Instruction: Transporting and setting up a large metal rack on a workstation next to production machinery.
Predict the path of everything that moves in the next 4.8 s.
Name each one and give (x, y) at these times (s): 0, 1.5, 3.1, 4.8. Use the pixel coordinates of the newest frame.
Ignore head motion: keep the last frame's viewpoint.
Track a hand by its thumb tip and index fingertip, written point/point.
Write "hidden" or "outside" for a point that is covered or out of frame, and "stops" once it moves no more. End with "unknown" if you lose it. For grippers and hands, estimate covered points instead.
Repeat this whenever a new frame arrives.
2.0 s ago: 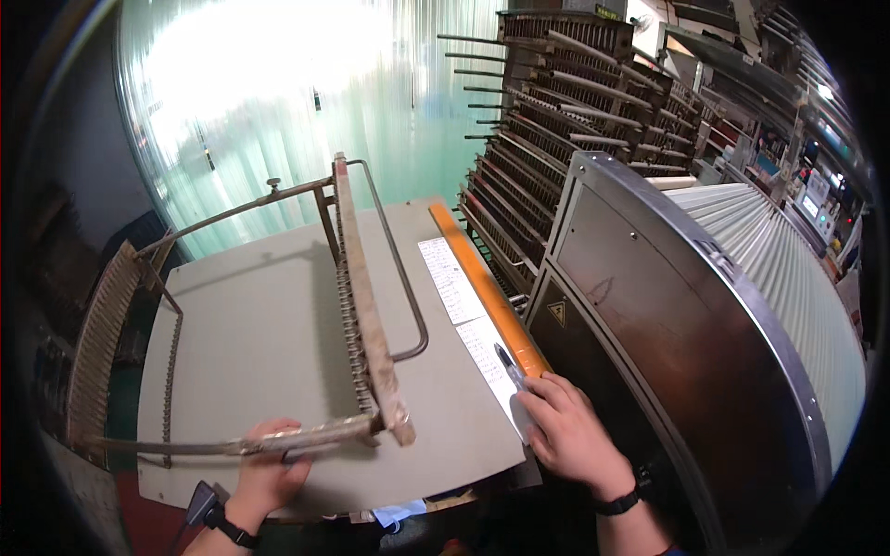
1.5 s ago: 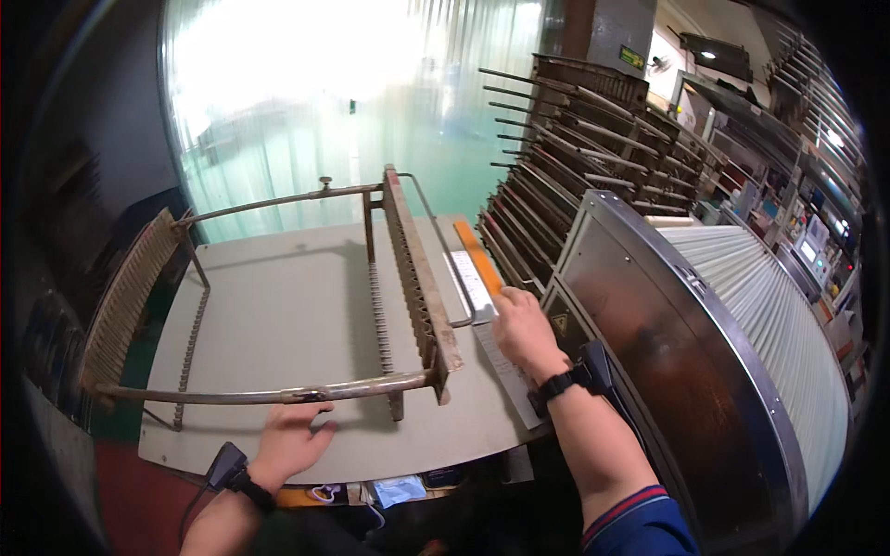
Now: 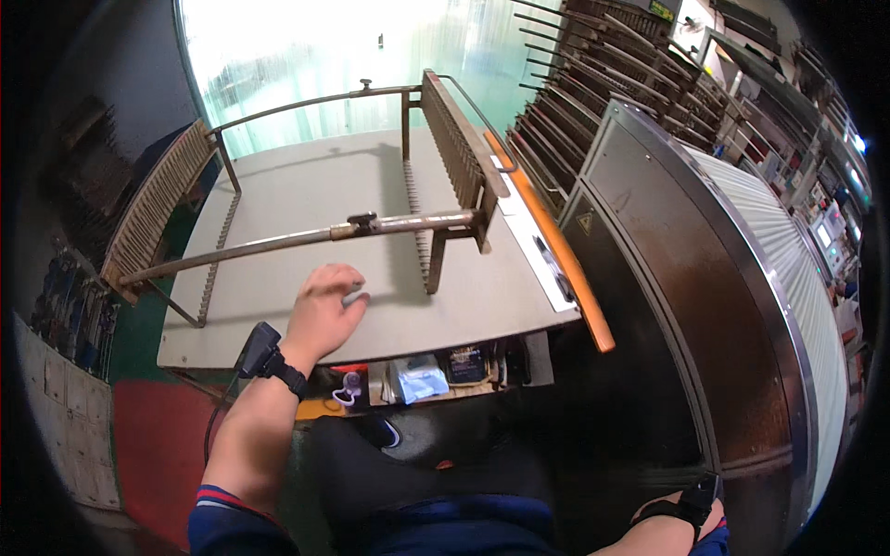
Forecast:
left hand: (361, 303)/(358, 290) (348, 488)/(334, 489) (360, 535)/(345, 534) unknown

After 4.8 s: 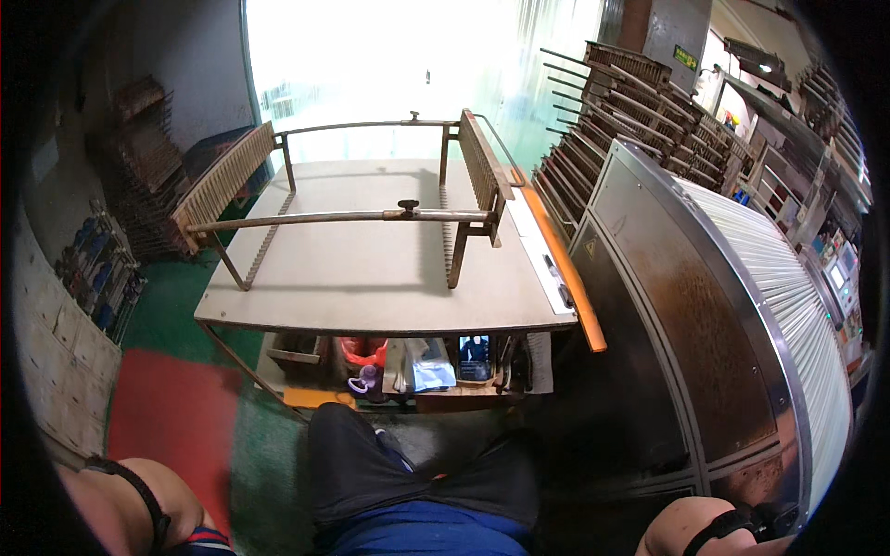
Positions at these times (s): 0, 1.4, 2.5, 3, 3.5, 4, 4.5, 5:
right hand: outside (647, 441)/(669, 331) (702, 450)/(757, 278) (729, 320)/(736, 281) (702, 320)/(704, 275) (723, 319)/(720, 282) (727, 322)/(725, 283) (728, 330)/(725, 288)

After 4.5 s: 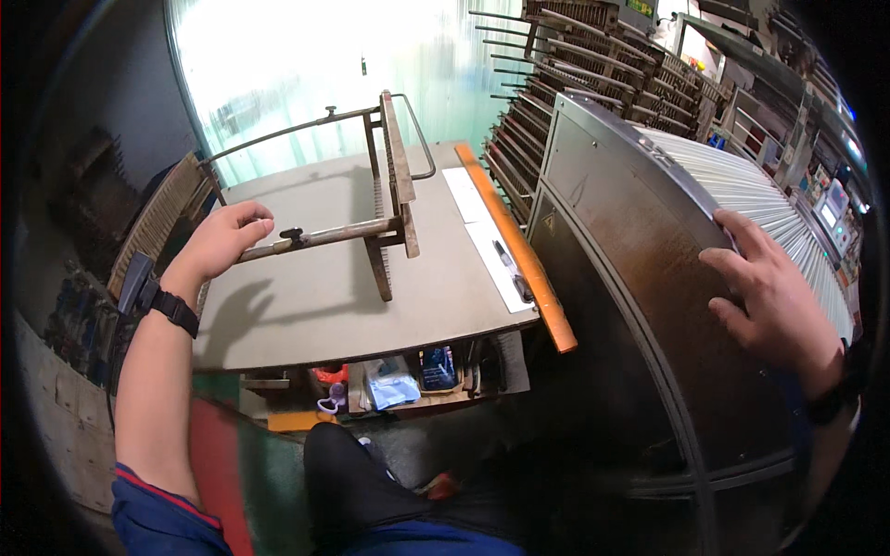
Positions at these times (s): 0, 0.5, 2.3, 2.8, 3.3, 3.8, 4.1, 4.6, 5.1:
left hand: (266, 227)/(266, 225) (269, 227)/(268, 225) outside (474, 539)/(465, 525) (294, 278)/(294, 228) (301, 246)/(295, 252) (315, 230)/(313, 238) (323, 215)/(331, 204) (306, 238)/(322, 222)
right hand: (725, 307)/(718, 257) (727, 316)/(719, 264) (715, 310)/(712, 268) (710, 312)/(709, 271) (699, 314)/(701, 274) (704, 315)/(702, 268) (709, 316)/(707, 273) (698, 308)/(700, 273) (700, 310)/(699, 271)

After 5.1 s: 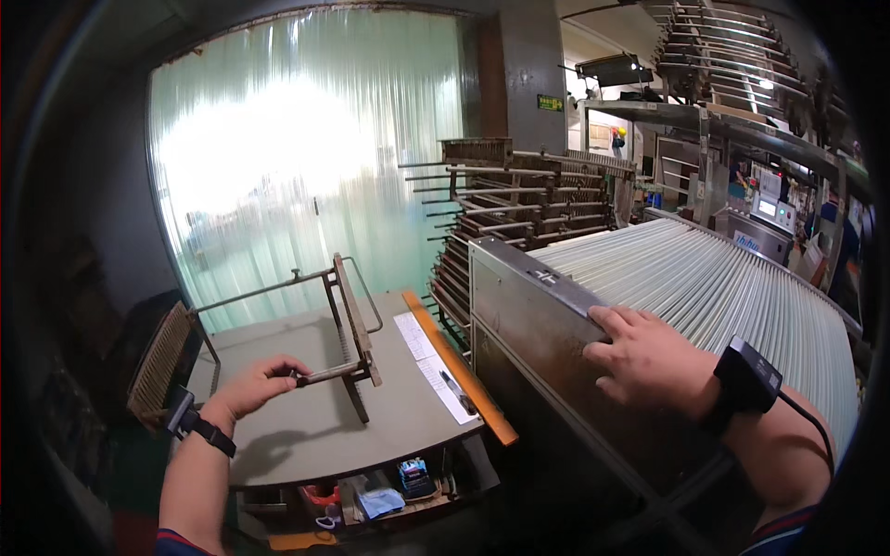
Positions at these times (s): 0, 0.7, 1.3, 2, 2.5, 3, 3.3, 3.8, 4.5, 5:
large metal rack with slotted sides: (261, 350) (261, 350) (261, 350) (260, 343) (263, 333) stops
left hand: (298, 382)/(307, 371) (304, 382)/(291, 376) (288, 379)/(277, 374) (306, 380)/(296, 381) (312, 408)/(301, 405) (313, 410)/(300, 406) (322, 417)/(304, 409) (330, 398)/(308, 410) (327, 398)/(309, 408) (318, 377)/(320, 381)
right hand: (603, 382)/(596, 354) (612, 375)/(608, 352) (611, 373)/(606, 348) (617, 383)/(607, 354) (622, 378)/(610, 348) stops

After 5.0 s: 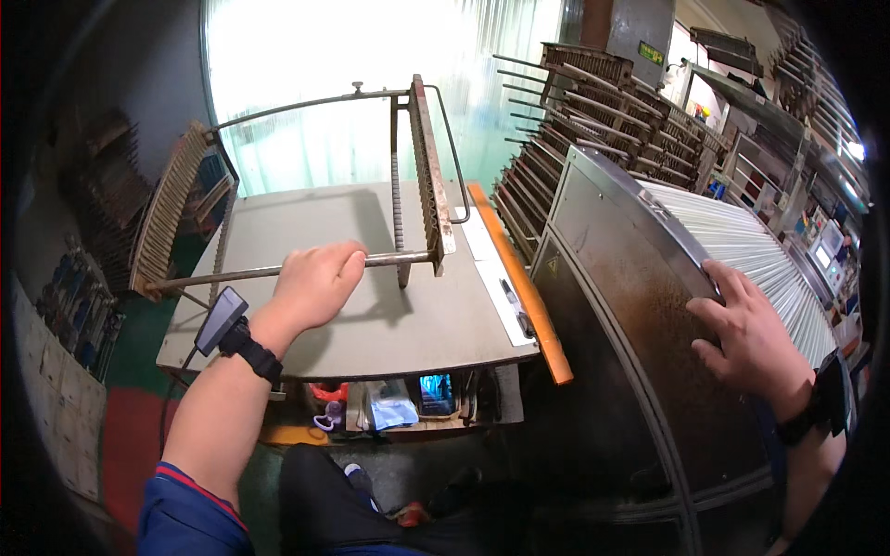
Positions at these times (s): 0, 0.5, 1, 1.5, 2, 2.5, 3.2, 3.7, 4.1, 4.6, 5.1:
left hand: (358, 256)/(357, 262) (350, 263)/(358, 265) (354, 290)/(351, 276) (358, 263)/(355, 251) (360, 241)/(349, 245) (366, 249)/(358, 261) (380, 320)/(361, 320) (372, 311)/(359, 293) (331, 46)/(319, 26) (327, 28)/(312, 31) (338, 44)/(318, 46)

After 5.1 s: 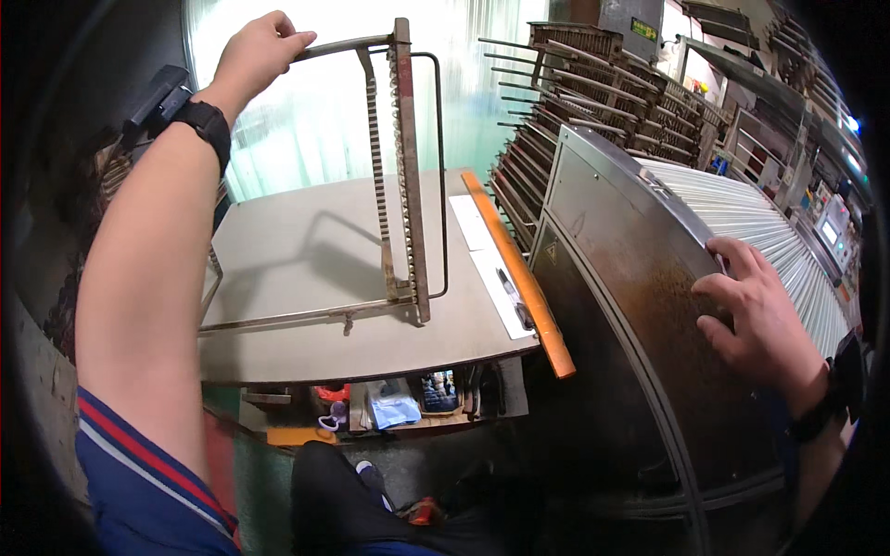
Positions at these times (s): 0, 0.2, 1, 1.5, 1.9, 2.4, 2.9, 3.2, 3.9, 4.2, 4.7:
left hand: (310, 42)/(291, 46) (286, 114)/(269, 89) (361, 332)/(350, 307) (360, 329)/(339, 302) (355, 332)/(337, 309) (346, 333)/(328, 308) (356, 337)/(338, 314) (363, 338)/(344, 315) (349, 339)/(326, 317) (343, 336)/(325, 315) (336, 331)/(325, 313)
right hand: (710, 326)/(709, 292) (709, 328)/(707, 292) (713, 331)/(710, 292) (713, 330)/(709, 291) (707, 335)/(704, 297) (695, 330)/(694, 297) (698, 336)/(698, 298) (704, 342)/(703, 304) (693, 335)/(694, 296) (692, 329)/(694, 299) (686, 329)/(688, 300)

